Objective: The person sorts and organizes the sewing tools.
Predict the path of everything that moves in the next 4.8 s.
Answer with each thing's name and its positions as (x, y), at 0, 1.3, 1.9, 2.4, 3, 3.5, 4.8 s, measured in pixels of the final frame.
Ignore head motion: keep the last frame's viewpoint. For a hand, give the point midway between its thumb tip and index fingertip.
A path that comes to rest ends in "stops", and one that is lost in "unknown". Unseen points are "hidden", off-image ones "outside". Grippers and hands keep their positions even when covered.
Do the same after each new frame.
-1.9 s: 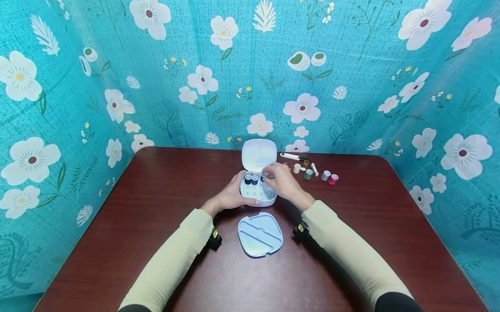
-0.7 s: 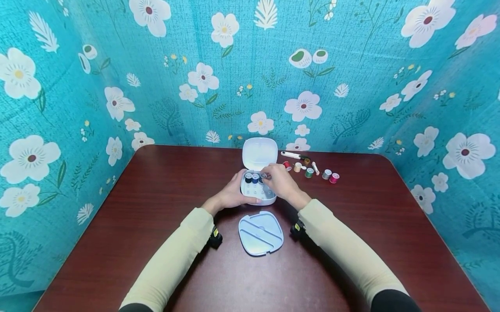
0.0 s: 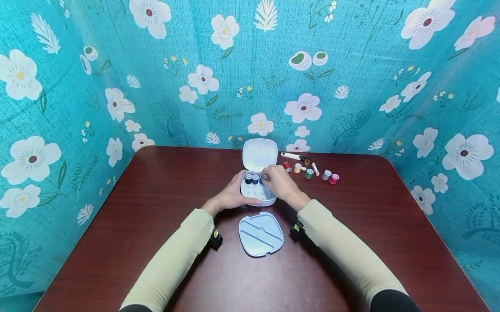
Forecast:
right hand: (266, 179) (265, 180) (266, 179) (270, 180) (275, 182) (279, 185) (292, 186)

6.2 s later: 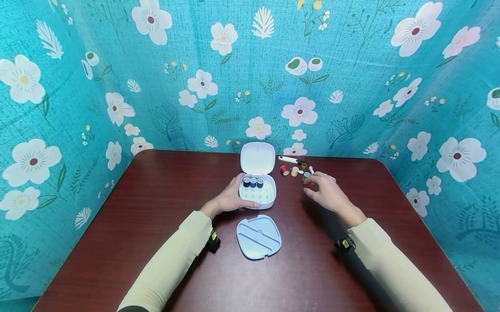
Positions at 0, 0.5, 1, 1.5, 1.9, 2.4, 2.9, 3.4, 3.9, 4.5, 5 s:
pink thread spool: (334, 179) (334, 179) (334, 179) (331, 182) (331, 182) (331, 182) (327, 183) (321, 185) (315, 186) (306, 185) (299, 182)
right hand: (309, 187) (321, 182) (330, 180) (336, 178) (336, 178) (336, 179) (333, 181) (329, 183) (321, 184) (312, 182) (306, 180)

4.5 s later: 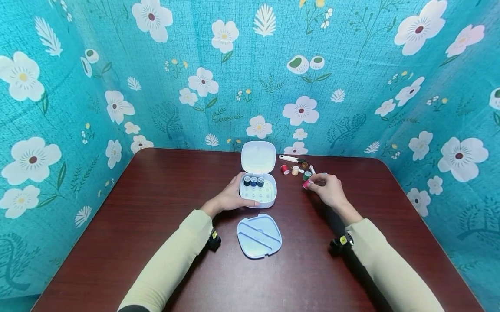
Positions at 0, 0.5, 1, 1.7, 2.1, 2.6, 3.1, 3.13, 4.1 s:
pink thread spool: (307, 185) (300, 182) (295, 180) (291, 179) (288, 178) (283, 178) (276, 176) (275, 176) (269, 178)
right hand: (313, 182) (307, 180) (301, 177) (297, 176) (295, 176) (288, 175) (280, 174) (279, 174) (273, 178)

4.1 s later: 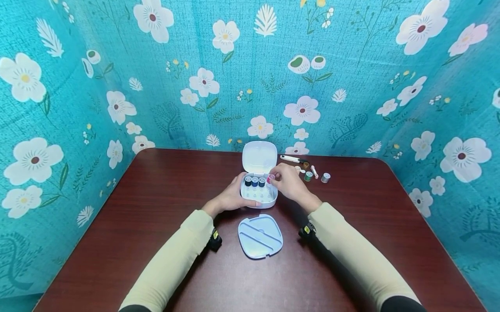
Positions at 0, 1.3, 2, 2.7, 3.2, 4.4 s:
right hand: (274, 178) (271, 179) (270, 182) (272, 182) (277, 183) (294, 185)

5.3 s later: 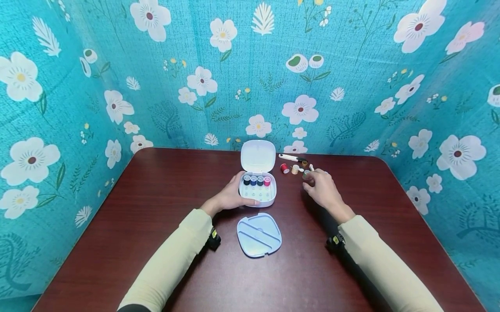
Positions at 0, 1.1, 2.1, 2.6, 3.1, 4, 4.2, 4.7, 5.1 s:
green thread spool: (306, 175) (307, 175) (303, 176) (297, 180) (292, 180) (283, 179) (281, 180) (277, 179) (271, 180)
right hand: (309, 182) (312, 173) (307, 174) (303, 175) (297, 175) (287, 176) (286, 177) (281, 177) (276, 177)

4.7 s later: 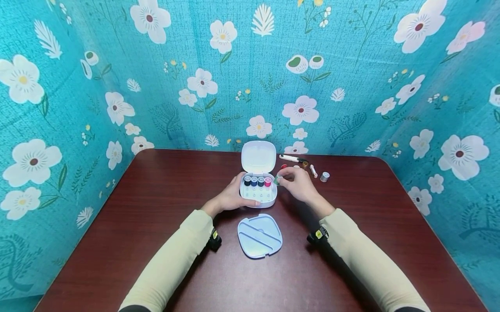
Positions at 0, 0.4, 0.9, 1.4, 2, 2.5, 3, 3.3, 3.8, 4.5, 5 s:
green thread spool: (277, 180) (272, 181) (265, 182) (257, 182) (254, 184) (250, 185) stops
right hand: (282, 177) (276, 178) (270, 179) (262, 180) (257, 183) (252, 184) (251, 187) (251, 187) (252, 186) (262, 185) (269, 185)

